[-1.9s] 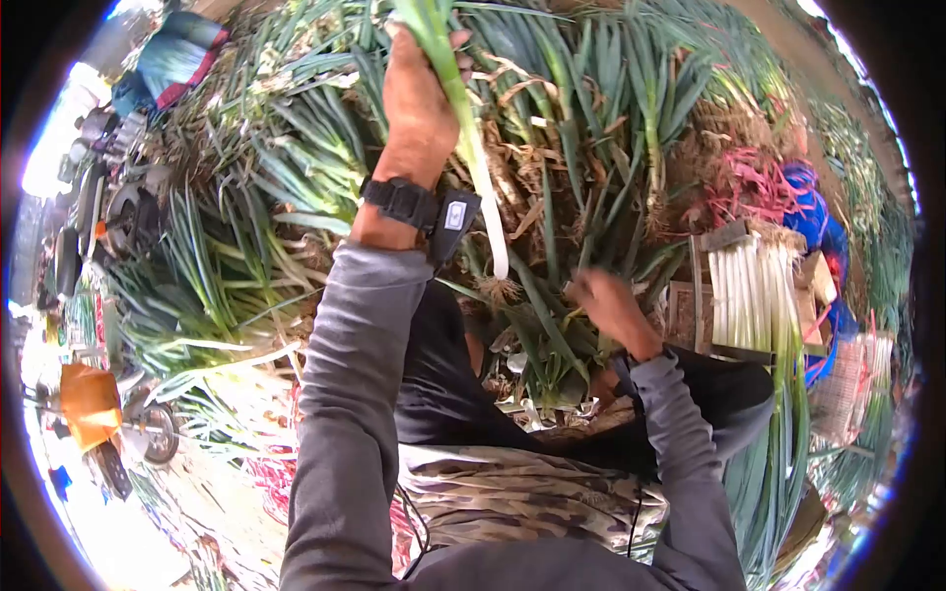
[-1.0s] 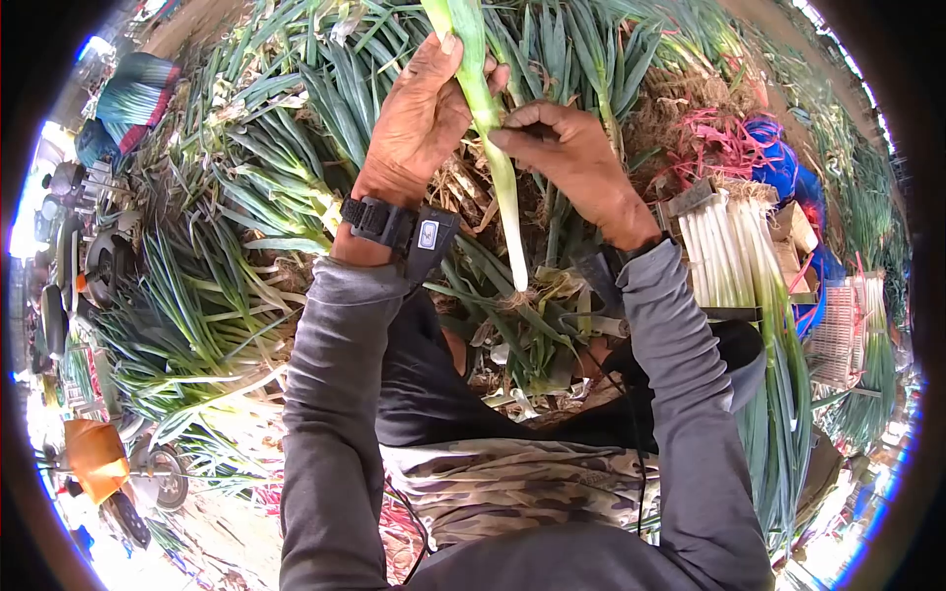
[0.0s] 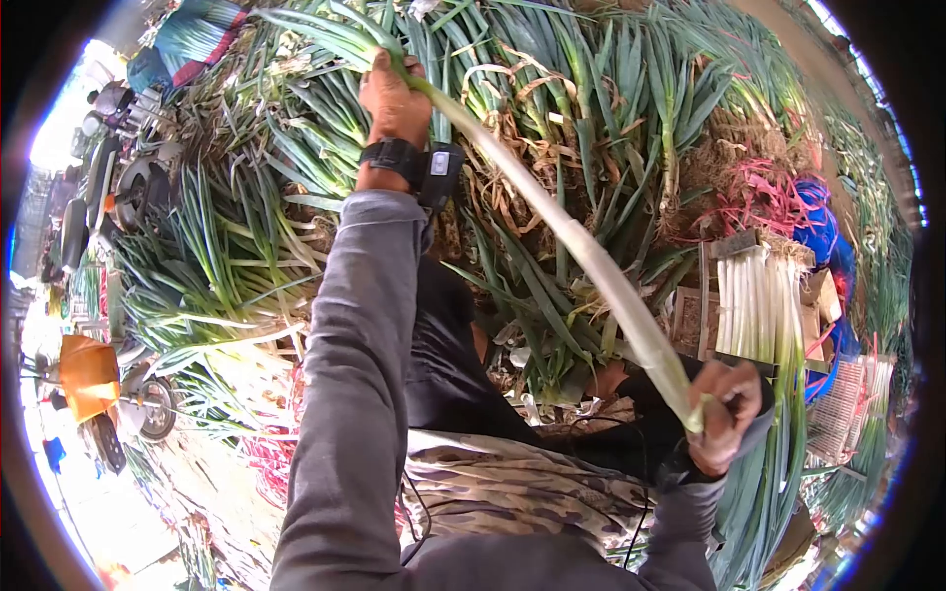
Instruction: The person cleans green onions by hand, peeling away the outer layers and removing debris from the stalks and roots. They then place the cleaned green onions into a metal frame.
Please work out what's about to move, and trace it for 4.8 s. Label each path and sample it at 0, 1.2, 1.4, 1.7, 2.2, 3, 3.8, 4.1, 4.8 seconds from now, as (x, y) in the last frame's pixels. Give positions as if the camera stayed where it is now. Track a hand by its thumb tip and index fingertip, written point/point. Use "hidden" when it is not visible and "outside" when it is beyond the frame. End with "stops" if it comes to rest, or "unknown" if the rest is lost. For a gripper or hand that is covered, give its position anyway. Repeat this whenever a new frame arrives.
green onion with slender white stalk: (406, 77) (618, 101) (776, 158) hidden (821, 455) (779, 421) (784, 408) (780, 393) (783, 400)
left hand: (379, 50)/(384, 55) (605, 127)/(610, 106) (671, 133)/(669, 104) (671, 155)/(672, 155) (751, 230)/(739, 221) (792, 328)/(795, 314) (795, 326)/(808, 317) stops
right hand: (705, 394)/(717, 393) (646, 137)/(636, 121) (780, 157)/(773, 152) unknown

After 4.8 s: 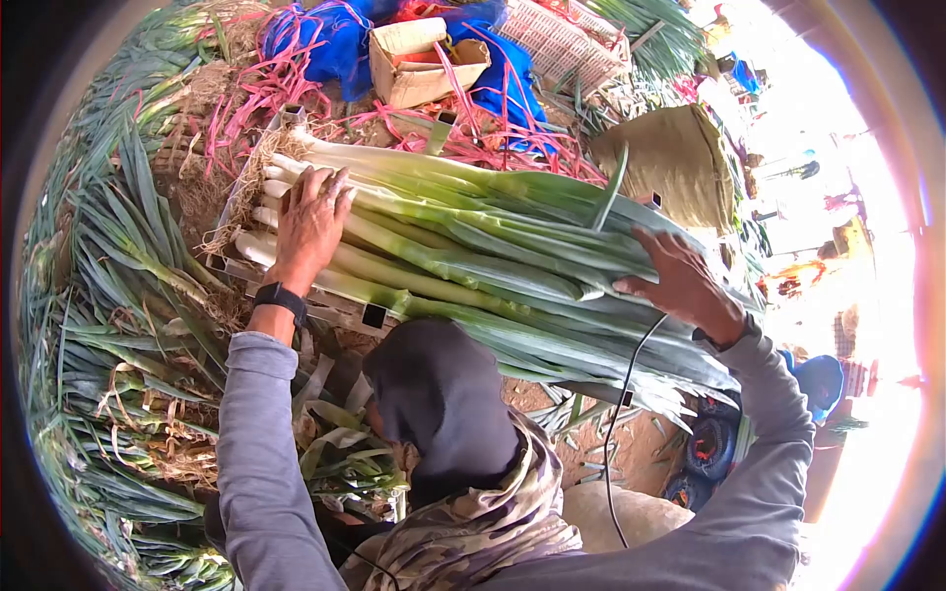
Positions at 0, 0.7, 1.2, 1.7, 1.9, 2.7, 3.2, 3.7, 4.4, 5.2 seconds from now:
thick green onion with dirty skin: hidden hidden hidden hidden hidden hidden hidden (138, 572) (151, 572) outside
left hand: (348, 196)/(344, 171) (347, 194)/(344, 167) (348, 188)/(333, 160) (325, 196)/(312, 166) (327, 195)/(319, 156) (335, 198)/(321, 164) (89, 487)/(88, 463) outside unknown
right hand: (623, 288)/(630, 233) (612, 216)/(598, 211) (683, 247)/(672, 212) (486, 193)/(486, 178) (471, 204)/(476, 194) (459, 242)/(464, 194) (185, 463)/(176, 408) (187, 477)/(195, 465) (223, 509)/(220, 485) (233, 581)/(220, 564)

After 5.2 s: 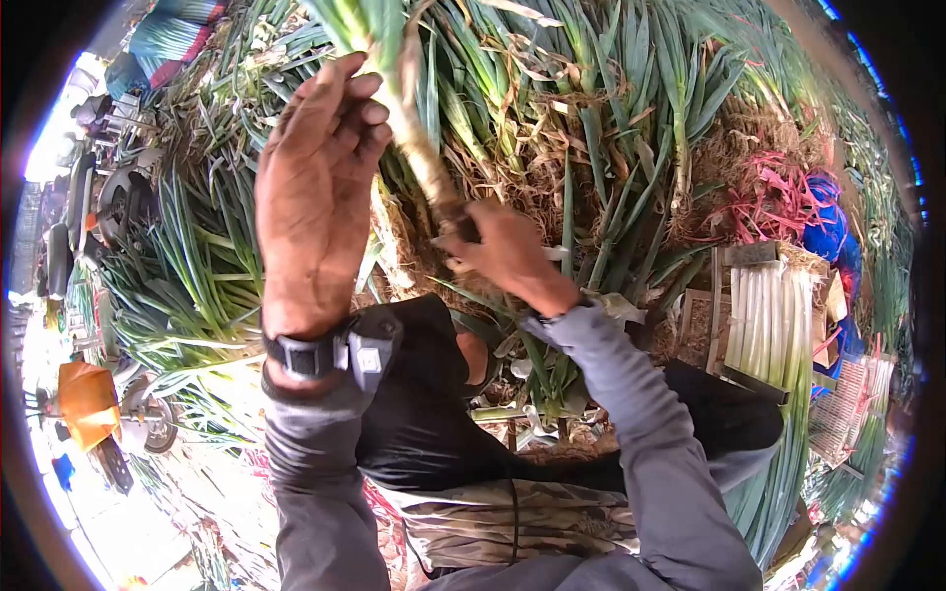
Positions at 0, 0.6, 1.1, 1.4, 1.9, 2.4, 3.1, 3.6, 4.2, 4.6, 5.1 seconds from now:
thick green onion with dirty skin: (384, 81) (410, 98) hidden hidden hidden hidden hidden hidden hidden hidden hidden
green onion with long bushy roots: (466, 126) (461, 107) (492, 103) (598, 102) (558, 66) (480, 49) (351, 94) (526, 72) (419, 78) (396, 77) (367, 93)
left hand: (321, 76)/(355, 66) (324, 84)/(353, 71) (400, 58)/(427, 55) (451, 50)/(455, 66) (576, 53)/(533, 29) (458, 4)/(467, 0) (317, 44)/(319, 50) (505, 4)/(515, 5) (413, 28)/(417, 25) (366, 24)/(387, 29) (337, 64)/(372, 64)
right hand: (446, 242)/(466, 220) (488, 198)/(503, 196) (563, 227)/(559, 200) (621, 308)/(632, 255) (594, 256)/(618, 219) (633, 238)/(614, 251) (570, 374)/(580, 367) (589, 131)/(583, 120) (561, 345)/(564, 337) (567, 313)/(575, 279) (572, 322)/(561, 285)

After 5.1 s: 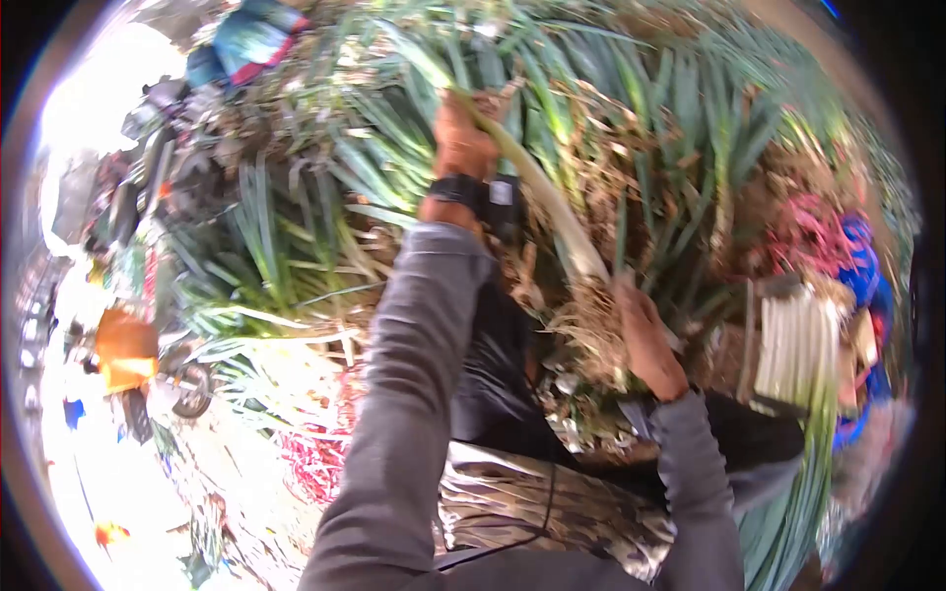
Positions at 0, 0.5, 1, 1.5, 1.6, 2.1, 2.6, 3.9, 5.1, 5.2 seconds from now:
green onion with long bushy roots: (473, 114) (488, 121) (439, 86) (476, 87) (478, 91) (502, 118) (519, 79) (771, 191) (837, 445) (837, 436)
left hand: (444, 88)/(471, 93) (445, 93)/(474, 98) (406, 75)/(425, 71) (443, 59)/(452, 66) (444, 65)/(463, 70) (478, 77)/(477, 88) (511, 56)/(499, 58) (755, 186)/(758, 187) (755, 269)/(740, 267) (757, 281)/(741, 277)
right hand: (618, 310)/(611, 283) (645, 399)/(645, 393) (610, 342)/(612, 334) (611, 260)/(605, 251) (618, 270)/(600, 273) (655, 440)/(650, 439) (618, 341)/(622, 311) (794, 215)/(778, 201) (835, 448)/(840, 444) (835, 435)/(838, 439)

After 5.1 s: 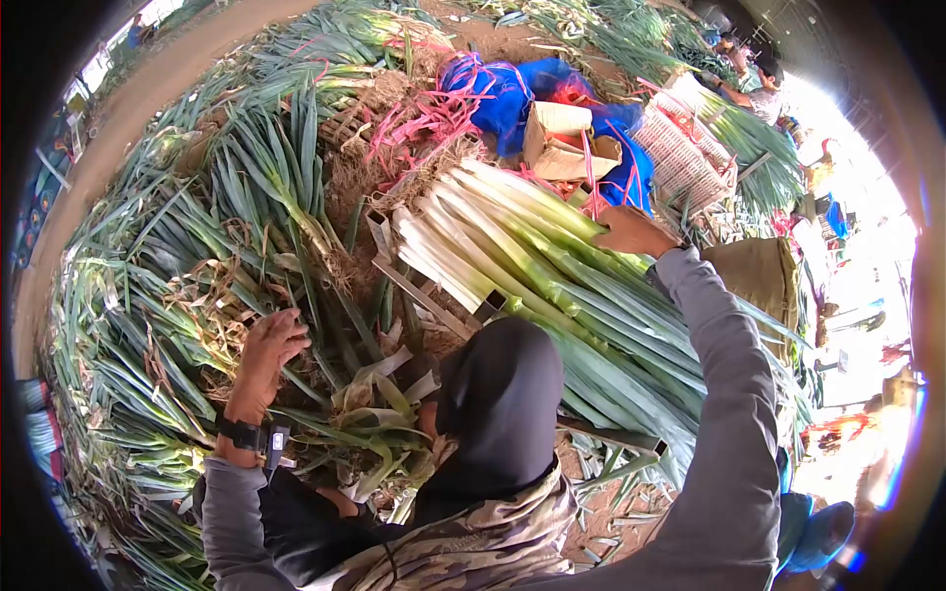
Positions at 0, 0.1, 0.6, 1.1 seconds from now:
left hand: (288, 315)/(297, 314) (302, 314)/(310, 314) (313, 319)/(320, 314) (250, 343)/(260, 335)

